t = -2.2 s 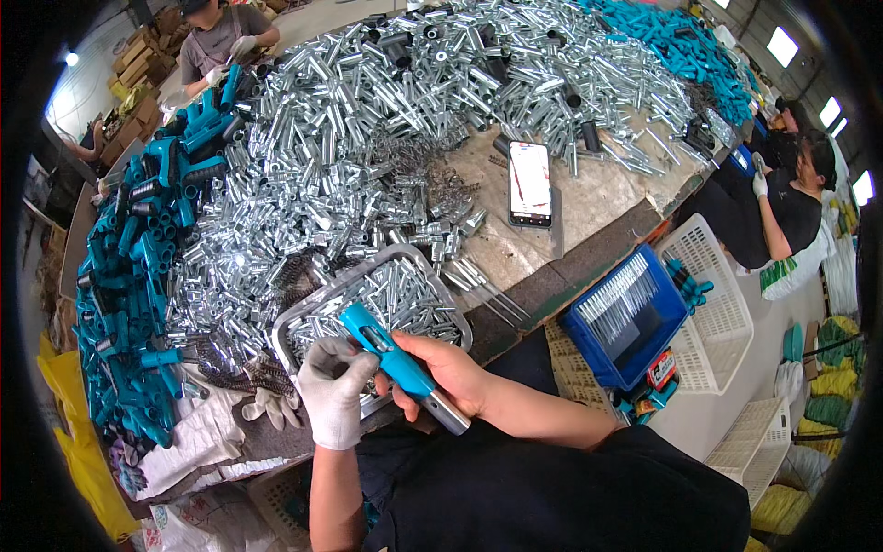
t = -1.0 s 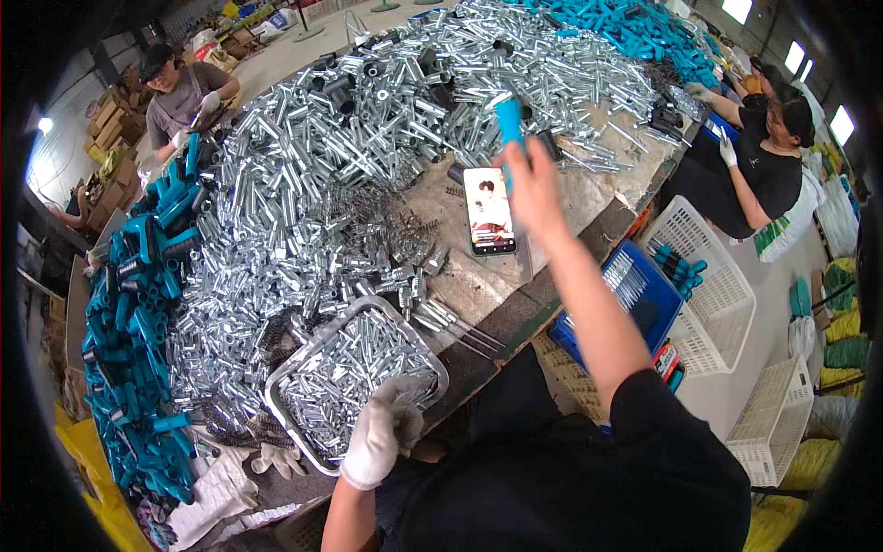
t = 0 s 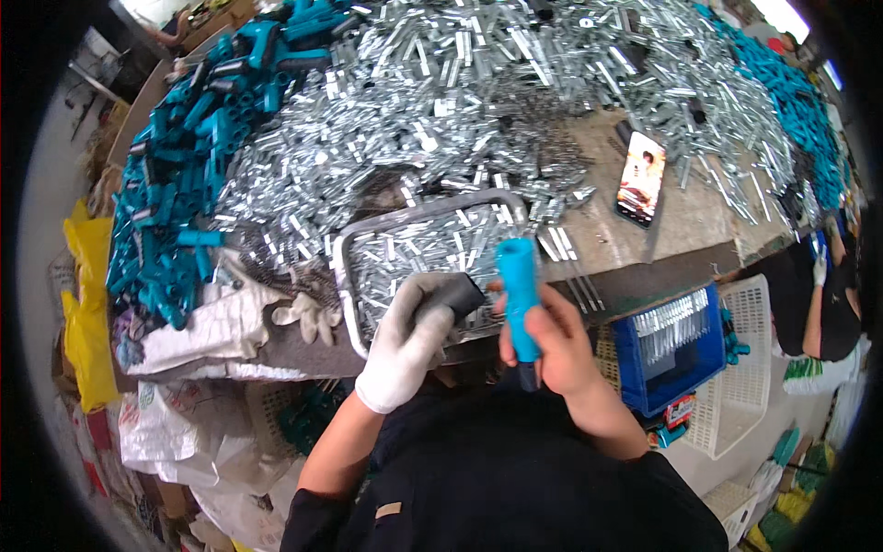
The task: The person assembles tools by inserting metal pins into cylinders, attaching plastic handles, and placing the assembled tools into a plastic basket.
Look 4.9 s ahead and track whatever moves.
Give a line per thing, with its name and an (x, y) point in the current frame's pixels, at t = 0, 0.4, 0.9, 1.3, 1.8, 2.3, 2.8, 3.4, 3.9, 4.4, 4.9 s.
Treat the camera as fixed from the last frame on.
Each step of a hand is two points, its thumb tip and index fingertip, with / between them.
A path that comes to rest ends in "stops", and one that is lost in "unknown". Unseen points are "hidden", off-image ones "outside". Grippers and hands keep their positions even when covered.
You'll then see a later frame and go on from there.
teal tool body with metal barrel: (521, 310) (498, 331) (492, 340) (478, 347) (472, 346) (476, 316) (476, 316) (463, 316) (469, 312) (480, 323) (476, 326)
black ribbed plastic sleeve: (451, 299) (429, 312) (396, 287) (411, 273) (486, 264) (490, 261) (492, 271) (471, 301) (474, 294) (495, 278) (492, 283)
small metal insert: hidden hidden hidden hidden hidden hidden (305, 175) (411, 273) (428, 275) (463, 266) (453, 277)
left hand: (445, 313)/(449, 286) (411, 335)/(392, 308) (360, 305)/(379, 302) (359, 281)/(404, 294) (450, 312)/(419, 246) (340, 214)/(339, 204) (305, 177)/(299, 175) (396, 260)/(406, 248) (409, 275)/(429, 267) (403, 258)/(435, 224) (406, 268)/(436, 248)
right hand: (527, 313)/(498, 291) (509, 319)/(479, 330) (502, 333)/(475, 342) (492, 338)/(469, 343) (474, 307)/(450, 326) (463, 283)/(448, 282) (459, 288)/(449, 287) (447, 318)/(448, 309) (453, 319)/(453, 300) (467, 305)/(460, 296) (459, 321)/(460, 304)

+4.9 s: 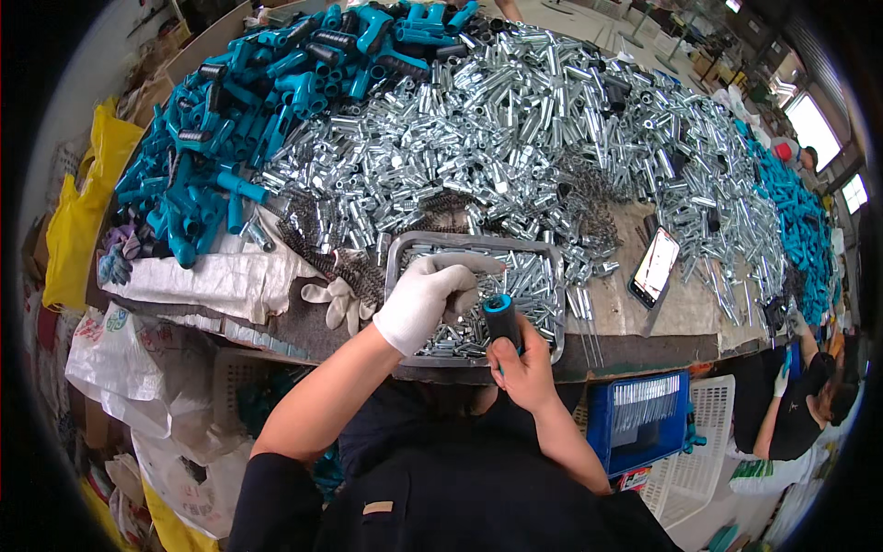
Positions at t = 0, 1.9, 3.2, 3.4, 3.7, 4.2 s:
teal tool body with metal barrel: (505, 351) (506, 358) (499, 397) (516, 367) (534, 356) (514, 343)
black ribbed plastic sleeve: (502, 323) (486, 337) (479, 357) (490, 351) (510, 332) (493, 319)
teal pistol-grip handle: hidden (442, 229) (451, 272) (446, 260) (456, 246) (440, 254)
left hand: (466, 281)/(495, 272) (443, 234)/(436, 164) (393, 212)/(470, 215) (399, 188)/(478, 201) (403, 175)/(451, 175) (439, 182)/(483, 208)
right hand: (496, 341)/(491, 329) (478, 357)/(486, 328) (502, 362)/(449, 380) (495, 364)/(478, 370) (502, 361)/(476, 364) (485, 354)/(471, 343)

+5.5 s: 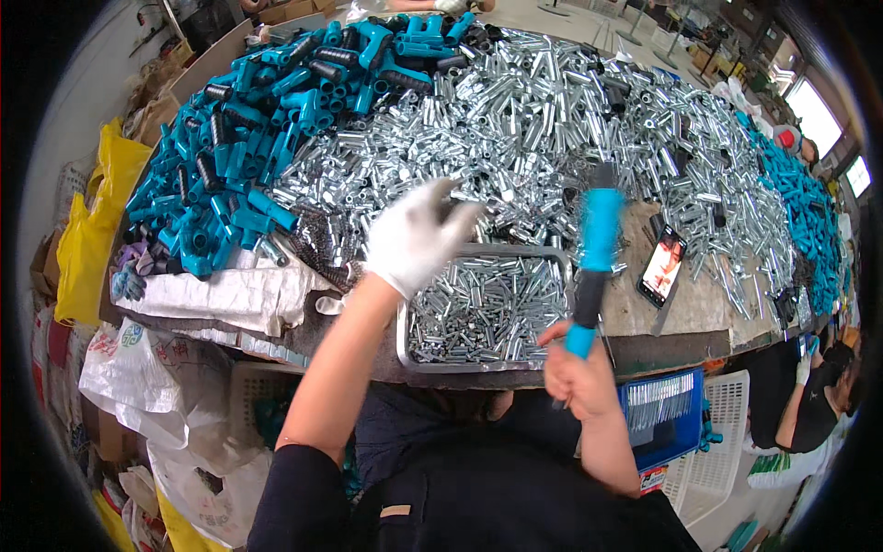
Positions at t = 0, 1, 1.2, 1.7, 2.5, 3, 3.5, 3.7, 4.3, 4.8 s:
teal tool body with metal barrel: (579, 339) (586, 356) (591, 359) (605, 350) (620, 347) (589, 421) (516, 435) (501, 409) hidden hidden
black ribbed plastic sleeve: (589, 297) (645, 361) (651, 360) (658, 355) (671, 355) (660, 433) (558, 445) (531, 420) hidden hidden
teal pistol-grip handle: (602, 218) (697, 347) (703, 341) (699, 345) (704, 351) (737, 438) (619, 458) (574, 434) (518, 414) (516, 414)
left hand: (463, 213)/(445, 191) (493, 343)/(484, 341) (494, 361)/(490, 352) (512, 330)/(526, 295) (541, 327)/(545, 285) (518, 418)/(534, 394) (489, 434)/(505, 417) (464, 399)/(475, 384) (408, 359)/(410, 335) (426, 370)/(416, 337)
right hand: (551, 352)/(539, 344) (539, 360)/(541, 332) (543, 366)/(543, 338) (564, 349)/(562, 327) (586, 339)/(579, 323) (520, 419)/(542, 381) (589, 441)/(568, 424) (555, 441)/(551, 419) (480, 389)/(482, 374) (477, 383)/(480, 369)

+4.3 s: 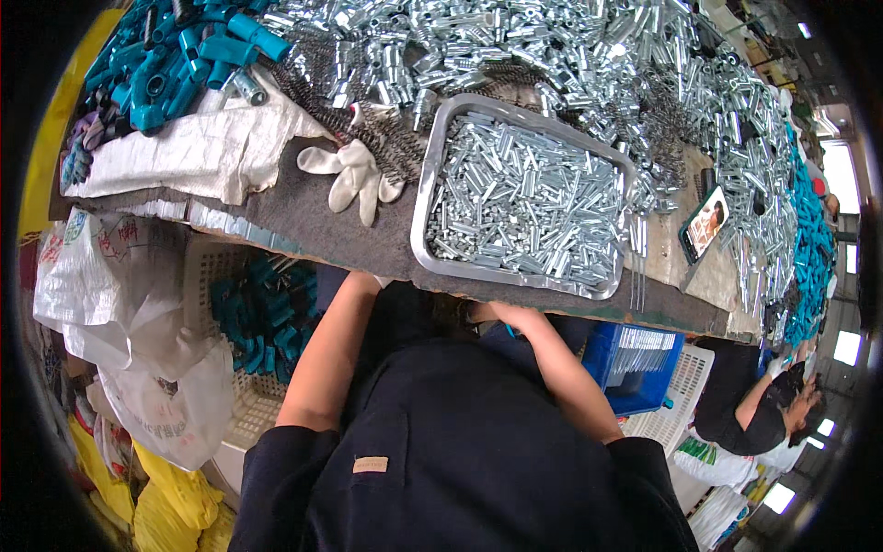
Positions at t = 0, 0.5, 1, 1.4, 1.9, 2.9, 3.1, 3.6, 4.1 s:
teal tool body with metal barrel: hidden hidden hidden hidden hidden hidden hidden (489, 314) (322, 361)
teal pistol-grip handle: (510, 328) (509, 328) hidden hidden hidden hidden hidden (461, 360) (199, 392)
left hand: (402, 241)/(409, 211) (421, 258)/(416, 215) (428, 252)/(422, 209) (419, 245)/(419, 209) (468, 313)/(470, 281) (491, 286)/(497, 268) (455, 338)/(461, 318) (484, 371)/(485, 359) (197, 394)/(199, 363)
right hand: (476, 290)/(479, 273) (474, 283)/(478, 266) (451, 268)/(453, 254) (422, 291)/(419, 278) (466, 293)/(467, 279) (477, 300)/(482, 294) (489, 311)/(489, 309) (503, 278)/(483, 279) (434, 301)/(406, 321)

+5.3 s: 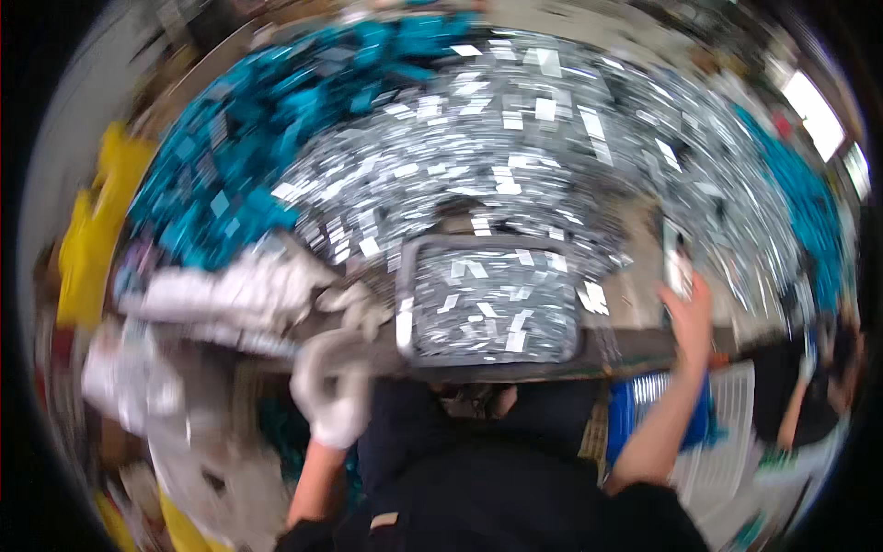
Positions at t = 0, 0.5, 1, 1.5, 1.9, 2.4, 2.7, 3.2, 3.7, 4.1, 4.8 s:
smartphone: (677, 262) (331, 412) (245, 345) (265, 342) (281, 339) (300, 336) hidden hidden hidden hidden hidden
left hand: (358, 363)/(351, 342) (320, 430)/(343, 398) (226, 351)/(238, 342) (238, 335)/(247, 334) (283, 337)/(293, 326) (285, 345)/(298, 338) (286, 349)/(285, 337) (353, 396)/(321, 375) (379, 321)/(373, 292) (416, 348)/(403, 319) (457, 342)/(467, 289)
right hand: (660, 291)/(674, 266) (360, 448)/(334, 384) (417, 439)/(407, 421) (432, 425)/(425, 407) (415, 418)/(414, 403) (401, 420)/(404, 404) (393, 431)/(393, 414) (439, 450)/(422, 424) (627, 290)/(626, 273) (542, 152)/(547, 135) (472, 347)/(486, 329)

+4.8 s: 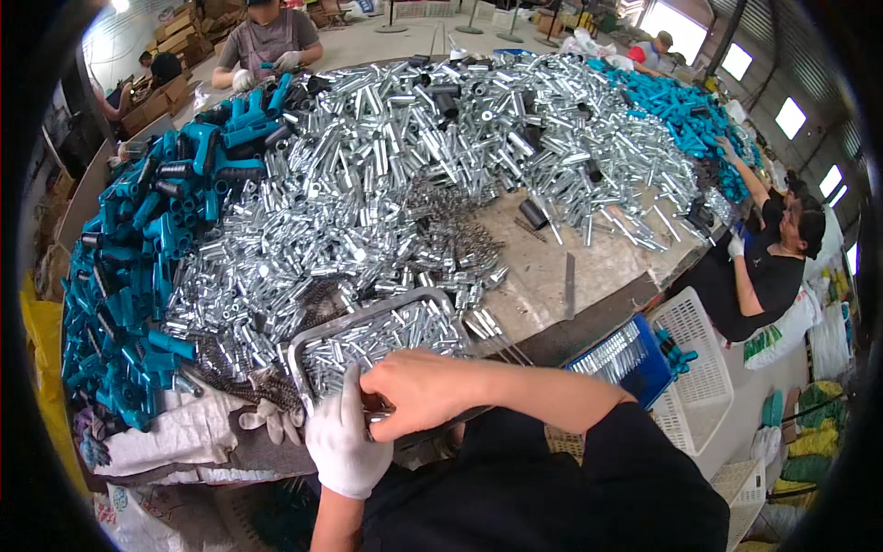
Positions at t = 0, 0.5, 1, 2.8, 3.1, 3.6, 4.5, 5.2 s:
hollow metal cylinder: (378, 413) (299, 427) (323, 426) (375, 420) (366, 419) (410, 412) (390, 419) (389, 423)
slim metal inner tube: hidden (437, 168) (351, 353) (389, 393) (376, 393) (429, 382) (413, 398) (417, 395)
long metal pin: hidden hidden hidden (500, 321) (517, 318) (460, 362) (500, 334) (440, 372)
left hand: (371, 418)/(355, 371) (303, 417)/(296, 408) (330, 425)/(320, 409) (391, 415)/(382, 404) (384, 409)/(381, 408) (436, 407)/(426, 413) (395, 421)/(397, 421) (407, 419)/(405, 411)
right hand: (381, 422)/(388, 400) (445, 161)/(457, 159) (365, 322)/(365, 320) (506, 326)/(508, 322) (515, 321)/(517, 319) (461, 376)/(455, 379) (519, 316)/(513, 319) (438, 370)/(432, 369)

